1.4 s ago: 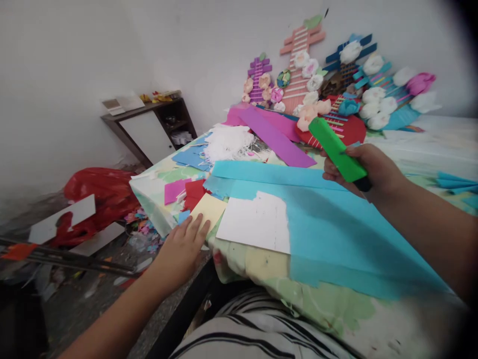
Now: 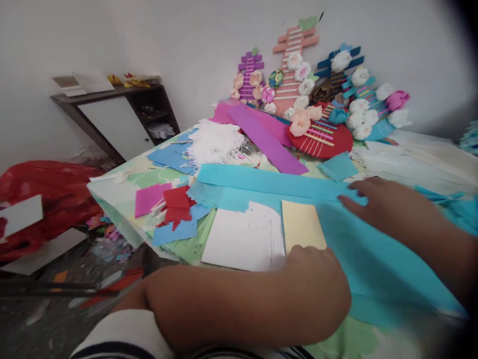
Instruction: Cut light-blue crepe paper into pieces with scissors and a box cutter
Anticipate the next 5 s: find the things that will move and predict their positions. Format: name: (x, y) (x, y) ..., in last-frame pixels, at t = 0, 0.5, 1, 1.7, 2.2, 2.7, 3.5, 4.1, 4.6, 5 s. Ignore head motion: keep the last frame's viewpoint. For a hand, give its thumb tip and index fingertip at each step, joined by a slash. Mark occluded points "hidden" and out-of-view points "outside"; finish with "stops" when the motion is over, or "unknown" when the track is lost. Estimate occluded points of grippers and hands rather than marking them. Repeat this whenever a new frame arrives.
green and black box cutter: (372, 195) (389, 204) stops
pale yellow card template: (303, 228) (299, 232) (302, 232) (305, 239) (304, 241) (308, 252) (300, 244) stops
left hand: (323, 297)/(323, 282) (289, 294)/(285, 272) (291, 299)/(289, 272) (283, 257)/(280, 246) (274, 199)/(270, 181) (274, 199)/(270, 180) (274, 195)/(271, 177) (292, 323)/(283, 298) (288, 323)/(284, 289) (288, 323)/(285, 289)
right hand: (339, 204)/(346, 197) (300, 261)/(293, 221) (296, 248)/(290, 212) (288, 232)/(293, 214) (284, 227)/(288, 212) (288, 239)/(289, 219) (289, 245)/(291, 216) stops

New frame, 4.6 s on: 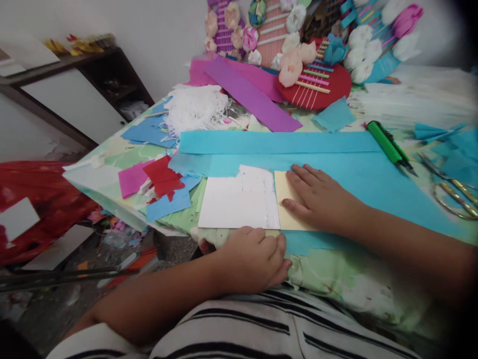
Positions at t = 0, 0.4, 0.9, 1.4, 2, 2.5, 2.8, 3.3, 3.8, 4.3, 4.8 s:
green and black box cutter: (388, 146) (388, 146) (388, 146) (388, 146) (394, 144) (439, 98) outside (333, 120) (328, 124) (333, 131) (337, 135)
left hand: (289, 264)/(285, 239) (290, 264)/(285, 239) (289, 262)/(281, 242) (296, 225)/(291, 207) (308, 212)/(295, 199) (305, 213)/(294, 203) (306, 214)/(297, 202) (306, 215)/(296, 207) (307, 216)/(299, 199) (306, 216)/(298, 194) (306, 215)/(298, 193)
right hand: (286, 201)/(289, 174) (285, 201)/(289, 174) (285, 201)/(293, 169) (294, 195)/(291, 183) (370, 130)/(387, 131) unknown

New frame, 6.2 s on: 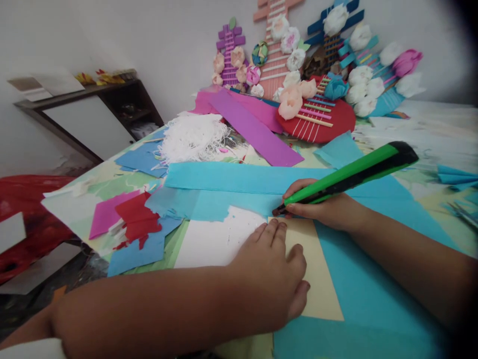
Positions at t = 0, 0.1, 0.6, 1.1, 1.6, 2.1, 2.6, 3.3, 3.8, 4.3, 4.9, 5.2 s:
green and black box cutter: (346, 177) (346, 178) (350, 177) (352, 179) (354, 175) (355, 174) (361, 173) (364, 172) (367, 174) (372, 172) (371, 176) (376, 176)
left hand: (306, 285)/(296, 248) (306, 285)/(297, 247) (306, 286)/(300, 249) (306, 284)/(300, 248) (305, 284)/(299, 248) (303, 285)/(301, 250) (303, 285)/(300, 250) (304, 287)/(297, 250) (303, 285)/(298, 250) (303, 287)/(298, 250) (305, 287)/(305, 244) (305, 288)/(302, 242)
right hand: (285, 207)/(286, 200) (286, 209)/(286, 201) (292, 206)/(291, 198) (291, 211)/(288, 202) (295, 209)/(292, 202) (299, 206)/(296, 198) (300, 207)/(298, 199) (306, 203)/(305, 196) (304, 208)/(302, 200) (310, 204)/(308, 198) (311, 209)/(308, 200) (313, 209)/(311, 200)

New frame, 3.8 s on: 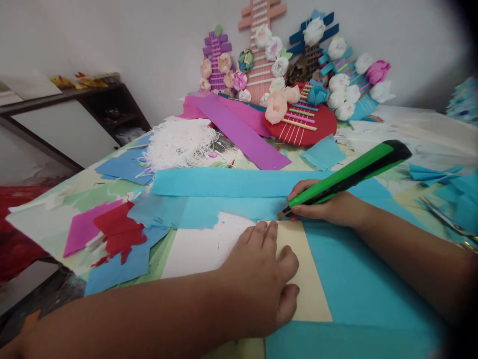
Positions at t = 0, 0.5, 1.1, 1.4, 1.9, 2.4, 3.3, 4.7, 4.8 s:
green and black box cutter: (347, 176) (351, 173) (350, 177) (354, 177) (356, 175) (359, 171) (355, 173) stops
left hand: (293, 287)/(288, 252) (293, 289)/(287, 252) (295, 289)/(294, 245) (295, 290)/(291, 244) (304, 301)/(290, 244) (310, 306)/(300, 244) (311, 307)/(300, 245) (309, 309)/(305, 246) (310, 309)/(305, 246)
right hand: (291, 210)/(290, 202) (296, 206)/(295, 199) (298, 211)/(295, 202) (300, 210)/(297, 202) (304, 209)/(302, 200) (305, 206)/(304, 198) (305, 207)/(299, 198) (310, 206)/(305, 198) (310, 205)/(306, 198)

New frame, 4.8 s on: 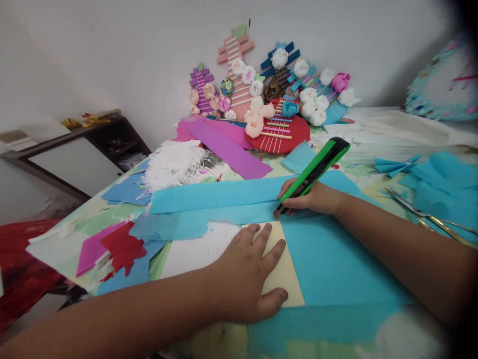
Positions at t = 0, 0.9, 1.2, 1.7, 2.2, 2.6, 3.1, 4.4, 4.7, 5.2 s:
green and black box cutter: (313, 175) (312, 177) (323, 160) (341, 182) (340, 182) (341, 184) (337, 176) (327, 174) (323, 172) (328, 174)
right hand: (282, 205)/(280, 200) (280, 210)/(280, 205) (283, 197)/(277, 190) (281, 207)/(296, 205) (280, 208)/(293, 206) (278, 213)/(294, 208) (282, 206)/(296, 209) (277, 208)/(293, 209) stops

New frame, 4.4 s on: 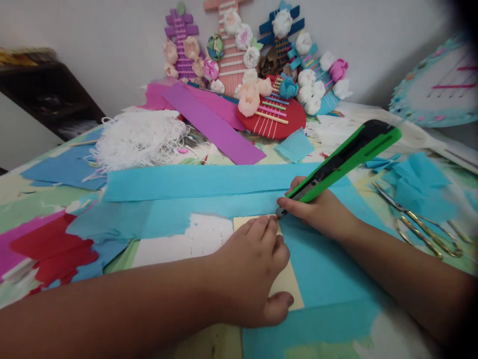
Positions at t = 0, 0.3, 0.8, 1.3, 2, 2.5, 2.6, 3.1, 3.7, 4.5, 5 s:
green and black box cutter: (340, 166) (335, 163) (341, 165) (332, 160) (326, 160) (331, 159) (333, 156) (326, 159) (327, 157) (341, 158) (334, 160)

